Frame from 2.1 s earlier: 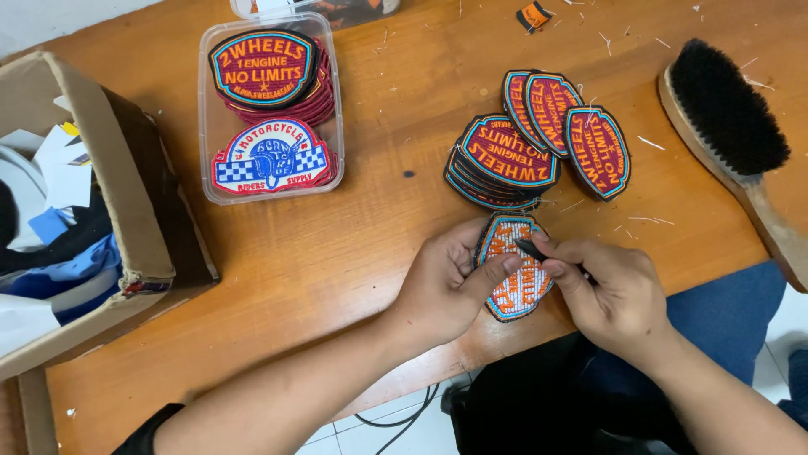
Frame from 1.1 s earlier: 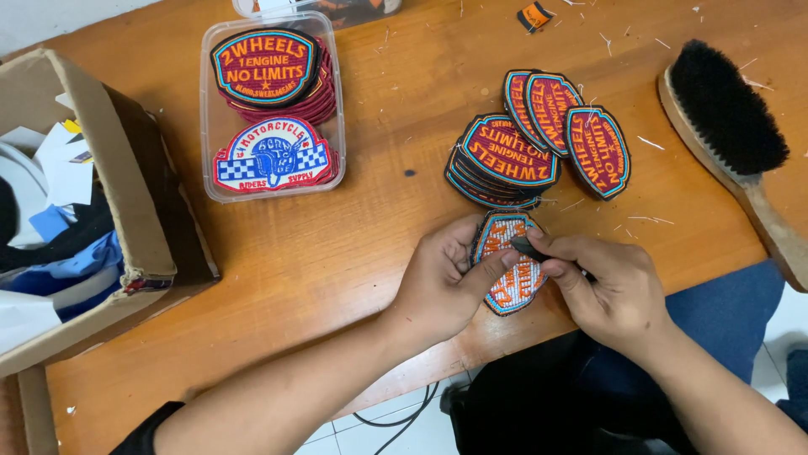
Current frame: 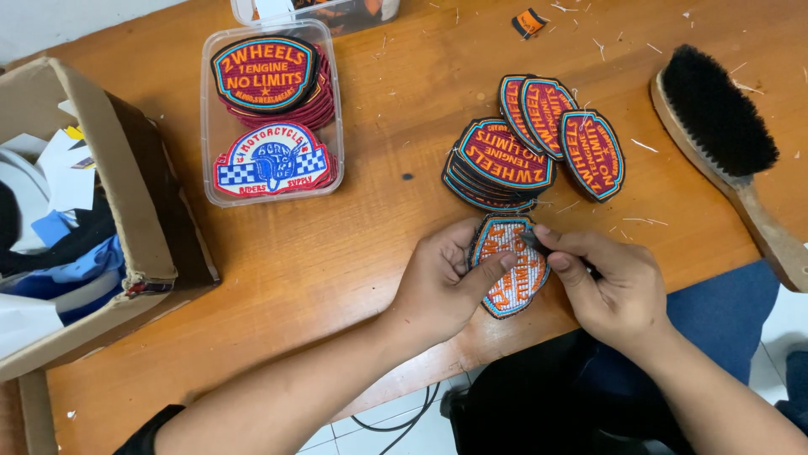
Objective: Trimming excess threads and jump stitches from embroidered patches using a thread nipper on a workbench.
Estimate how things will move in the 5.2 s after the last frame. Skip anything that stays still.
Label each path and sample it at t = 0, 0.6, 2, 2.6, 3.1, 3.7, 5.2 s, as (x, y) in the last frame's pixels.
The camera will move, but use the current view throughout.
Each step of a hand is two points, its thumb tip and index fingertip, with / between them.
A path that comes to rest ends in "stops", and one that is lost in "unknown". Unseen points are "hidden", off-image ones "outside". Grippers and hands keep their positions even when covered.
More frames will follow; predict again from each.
red embroidered 2 Wheels patch: (510, 265) (520, 291) (547, 245) (434, 213) (483, 206) (492, 236) (511, 229)
black thread nipper: (555, 254) (588, 244) (630, 228) (591, 228) (598, 178) (594, 193) (545, 222)
left hand: (514, 254)/(521, 241) (525, 300)/(534, 275) (530, 268)/(529, 230) (464, 223)/(470, 237) (493, 227)/(468, 178) (455, 189)/(443, 162) (499, 231)/(506, 203)
right hand: (554, 259)/(544, 236) (534, 266)/(557, 225) (600, 225)/(595, 254) (505, 237)/(580, 255) (516, 215)/(596, 202) (522, 236)/(595, 216) (529, 226)/(530, 200)

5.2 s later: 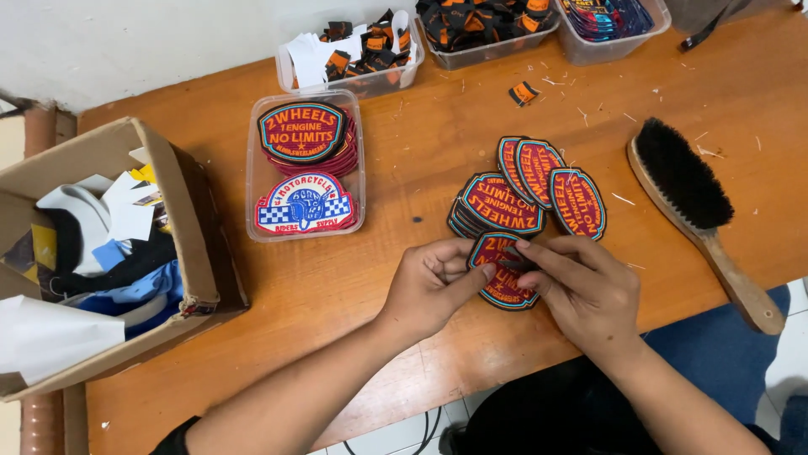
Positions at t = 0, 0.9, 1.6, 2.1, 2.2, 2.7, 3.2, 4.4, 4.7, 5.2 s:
red embroidered 2 Wheels patch: (505, 270) (506, 272) (502, 268) (502, 269) (503, 267) (502, 268) (502, 268) (508, 269) (512, 278) (513, 286)
black thread nipper: (533, 265) (530, 266) (526, 268) (529, 271) (530, 269) (529, 270) (529, 270) (534, 270) (541, 291) (535, 303)
left hand: (495, 271)/(501, 248) (498, 273)/(502, 252) (491, 271)/(492, 256) (494, 271)/(496, 257) (491, 272)/(493, 259) (491, 270)/(493, 256) (491, 270)/(494, 257) (497, 274)/(501, 260) (502, 285)/(504, 270) (501, 291)/(503, 289)
right hand: (520, 269)/(521, 247) (516, 265)/(515, 247) (521, 266)/(517, 251) (521, 268)/(518, 255) (523, 267)/(517, 253) (520, 268)/(514, 251) (520, 268)/(514, 252) (523, 272)/(521, 253) (517, 294)/(518, 261) (516, 306)/(520, 278)

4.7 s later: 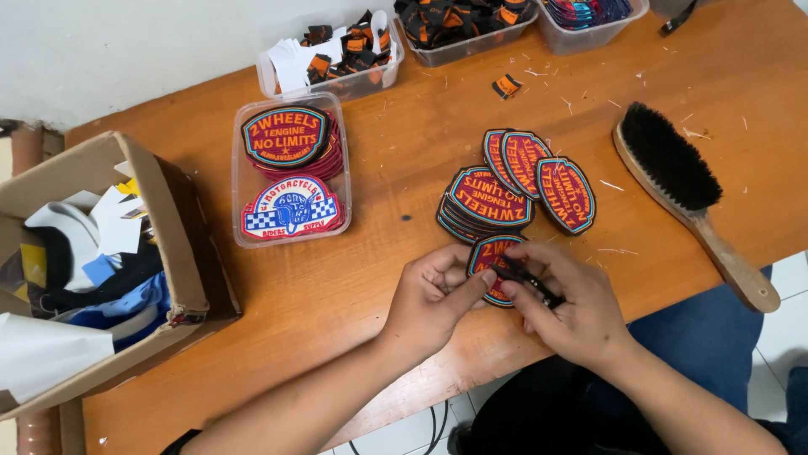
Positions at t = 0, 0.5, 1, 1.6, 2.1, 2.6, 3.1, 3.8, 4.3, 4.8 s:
red embroidered 2 Wheels patch: (501, 270) (503, 278) (502, 279) (508, 282) stops
black thread nipper: (530, 282) (527, 295) (529, 292) (537, 300) (540, 302) (539, 301) (540, 303) (538, 296) (537, 298) (546, 301)
left hand: (492, 278)/(494, 263) (490, 284)/(492, 282) (494, 287)/(492, 285) (488, 285)/(496, 289) (486, 284)/(490, 293) (488, 285)/(492, 292) (489, 286)/(494, 293) (494, 282)/(501, 285) stops
right hand: (507, 286)/(506, 253) (508, 298)/(510, 270) (511, 300)/(514, 268) (517, 308)/(522, 278) (519, 306)/(523, 278) (521, 305)/(523, 278) (521, 307)/(524, 280) (518, 298)/(519, 274) (518, 290)/(514, 270) (515, 303)/(525, 265)

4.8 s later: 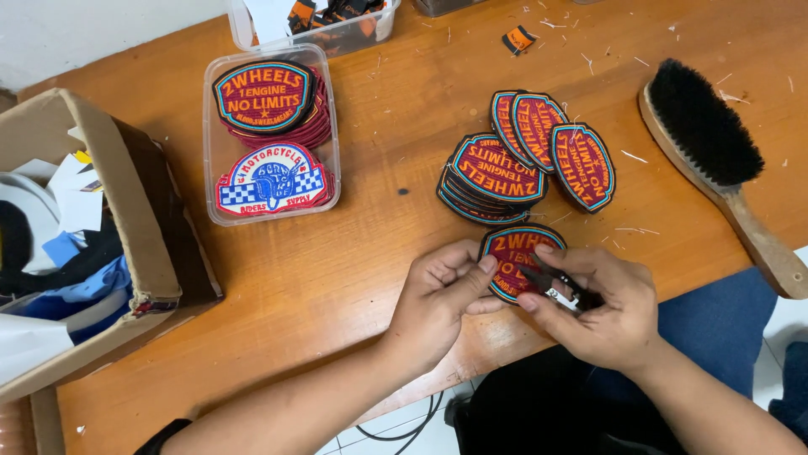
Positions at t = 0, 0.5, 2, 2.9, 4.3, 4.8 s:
black thread nipper: (559, 287) (547, 279) (549, 279) (546, 280) (556, 330) (569, 299)
right hand: (524, 288)/(537, 246) (520, 272)/(518, 261) (523, 275)/(524, 265) (520, 268)/(520, 277) (507, 343)/(526, 329) (523, 300)/(514, 251)

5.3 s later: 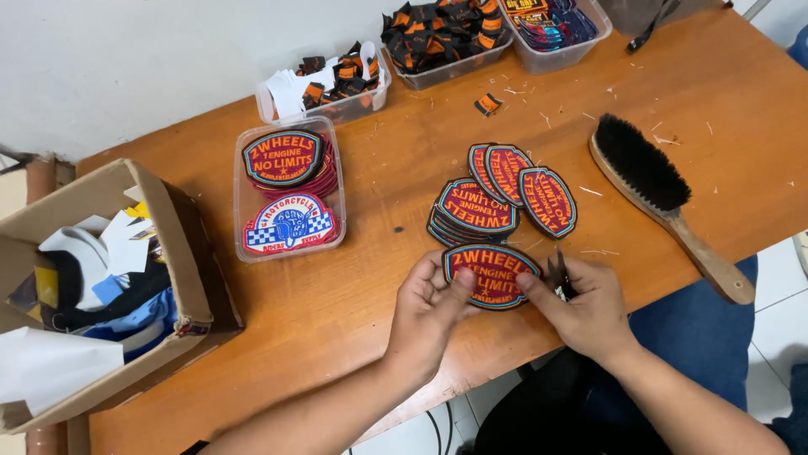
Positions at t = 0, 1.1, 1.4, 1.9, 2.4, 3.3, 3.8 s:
black thread nipper: (561, 276) (565, 272) (566, 269) (570, 270) (522, 299) stops
left hand: (467, 275)/(465, 265) (490, 283)/(487, 261) (450, 262)/(483, 272) (479, 273)/(497, 274) (480, 279)/(493, 247) (481, 280)/(494, 250) (478, 288)/(498, 260)
right hand: (522, 277)/(558, 301) (530, 270)/(532, 274) (532, 271)/(534, 275) (535, 270)/(536, 265) (506, 298)/(518, 241) (507, 295)/(503, 271) (507, 301)/(509, 286)

